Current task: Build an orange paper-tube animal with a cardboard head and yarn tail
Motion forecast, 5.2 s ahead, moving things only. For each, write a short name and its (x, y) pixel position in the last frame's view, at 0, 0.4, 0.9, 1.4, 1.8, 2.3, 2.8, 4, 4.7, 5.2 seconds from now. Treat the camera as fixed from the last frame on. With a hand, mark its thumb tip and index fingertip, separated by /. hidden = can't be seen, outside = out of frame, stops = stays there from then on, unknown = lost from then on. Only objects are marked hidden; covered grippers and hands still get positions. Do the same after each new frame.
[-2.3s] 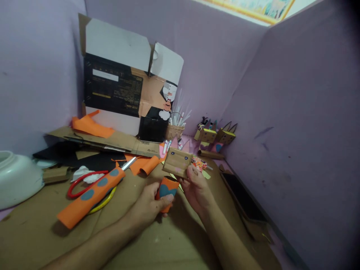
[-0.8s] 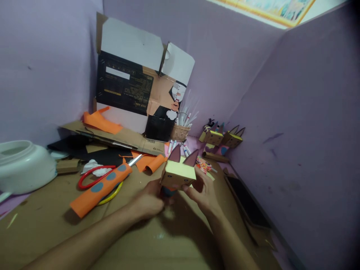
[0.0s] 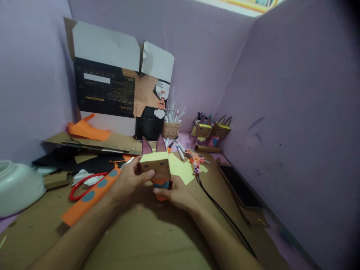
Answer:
cardboard animal head with pointed ears: (155, 166) (163, 160) (166, 163) (165, 164) (166, 165) (167, 167) (173, 155) (160, 158) (155, 154) (170, 156)
short orange tube with blue heart: (161, 188) (168, 186) (171, 189) (170, 188) (170, 188) (169, 190) (178, 175) (173, 177) (169, 176) (170, 185)
left hand: (157, 169)/(155, 157) (166, 160)/(163, 152) (171, 164)/(167, 156) (169, 168)/(164, 158) (172, 170)/(165, 159) (172, 171)/(164, 161) (163, 163)/(157, 145) (162, 164)/(160, 153) (165, 161)/(157, 147) (159, 156)/(162, 149)
right hand: (153, 192)/(153, 179) (155, 190)/(158, 182) (158, 192)/(161, 186) (161, 192)/(164, 189) (160, 193)/(164, 188) (160, 193)/(162, 188) (165, 177)/(171, 170) (166, 179)/(165, 170) (159, 186)/(163, 168) (171, 186)/(160, 177)

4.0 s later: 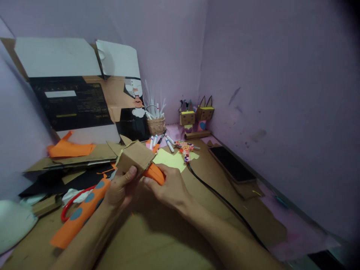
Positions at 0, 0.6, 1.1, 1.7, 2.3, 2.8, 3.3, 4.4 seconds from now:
cardboard animal head with pointed ears: (135, 160) (128, 157) (142, 155) (133, 168) (140, 170) (132, 168) (134, 168) (141, 174)
short orange tube with blue heart: (155, 174) (150, 175) (147, 184) (147, 193) (148, 195) (144, 191) (144, 190) (154, 191)
left hand: (136, 166)/(136, 154) (139, 161)/(133, 149) (127, 159)/(136, 150) (129, 168)/(133, 153) (140, 172)/(140, 158) (132, 170)/(134, 155) (134, 169)/(135, 155) (141, 174)/(140, 160)
right hand: (145, 179)/(145, 169) (141, 187)/(144, 168) (145, 185)/(139, 178) (131, 201)/(141, 194) (128, 203)/(138, 188) (131, 206)/(132, 188) (140, 191)/(140, 182) (144, 202)/(145, 195)

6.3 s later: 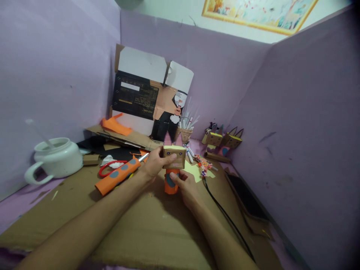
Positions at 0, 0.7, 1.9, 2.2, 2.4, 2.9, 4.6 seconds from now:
cardboard animal head with pointed ears: (174, 157) (175, 158) (179, 161) (179, 161) (188, 154) (188, 152) (187, 161)
short orange tube with blue heart: (172, 181) (173, 182) (176, 182) (176, 182) (182, 176) (182, 172) (183, 178)
left hand: (178, 156)/(175, 150) (181, 159)/(176, 152) (183, 162)/(180, 155) (183, 163)/(179, 155) (185, 165)/(183, 149) (187, 182)/(185, 174) (183, 186)/(184, 170)
right hand: (170, 174)/(168, 174) (171, 175)/(170, 174) (162, 189)/(167, 186) (162, 188)/(168, 186) (169, 184)/(172, 178) (172, 191)/(170, 173) (189, 167)/(193, 155)

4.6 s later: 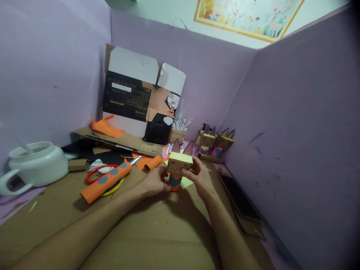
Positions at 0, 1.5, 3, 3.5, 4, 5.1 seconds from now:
cardboard animal head with pointed ears: (180, 164) (189, 166) (176, 167) (176, 171) (174, 171) (176, 169)
short orange tube with blue heart: (175, 181) (176, 184) (173, 193) (172, 194) (170, 194) (172, 191)
long orange tube with blue spots: (107, 181) (107, 181) hidden (134, 171) stops
left hand: (176, 189)/(177, 172) (182, 201)/(182, 192) unknown
right hand: (182, 169)/(186, 157) (190, 165)/(190, 158) (183, 162)/(180, 161) (181, 170)/(181, 158) (175, 172)/(176, 159) (178, 169)/(182, 157)

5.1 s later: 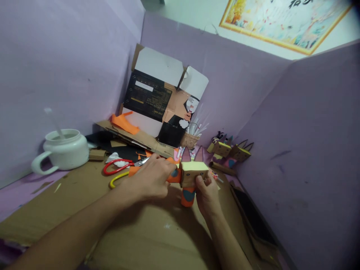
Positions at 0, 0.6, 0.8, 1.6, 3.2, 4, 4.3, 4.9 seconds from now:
cardboard animal head with pointed ears: (193, 175) (189, 178) (191, 177) (196, 175) (198, 187) (209, 176) (219, 170) (215, 171)
short orange tube with blue heart: (188, 197) (188, 204) (191, 204) (189, 198) (193, 211) (200, 197) (205, 189) (201, 190)
long orange tube with blue spots: (156, 172) (160, 172) (160, 172) (158, 174) (161, 178) (179, 156) (187, 161) (183, 165)
left hand: (165, 182)/(172, 179) (166, 181)/(174, 179) (166, 180)/(170, 179) (169, 182)/(177, 175) (171, 164)/(172, 161) (173, 153)/(170, 156) (177, 159)/(174, 164) (178, 161)/(176, 164)
right hand: (197, 175)/(199, 164) (198, 172)/(193, 168) (201, 171)/(194, 166) (194, 186)/(196, 166) (204, 205)/(195, 175) (212, 184)/(210, 164) (218, 177)/(219, 163) (212, 176)/(212, 164)

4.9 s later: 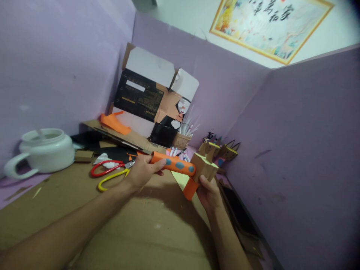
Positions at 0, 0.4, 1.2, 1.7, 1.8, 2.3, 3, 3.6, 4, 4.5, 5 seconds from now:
cardboard animal head with pointed ears: (204, 170) (197, 164) (198, 169) stops
short orange tube with blue heart: (191, 188) (184, 191) (183, 188) (187, 186) (187, 187) stops
left hand: (169, 161)/(167, 164) (164, 155)/(162, 161) (164, 160)/(162, 163) (165, 162)/(163, 166) (165, 162)/(162, 166) (165, 161)/(162, 166) (164, 162)/(160, 168) stops
right hand: (201, 175)/(202, 163) (197, 174)/(195, 164) (193, 176)/(194, 164) (194, 179)/(196, 171) (195, 179)/(196, 172) (194, 178)/(195, 172) (193, 177)/(195, 168) stops

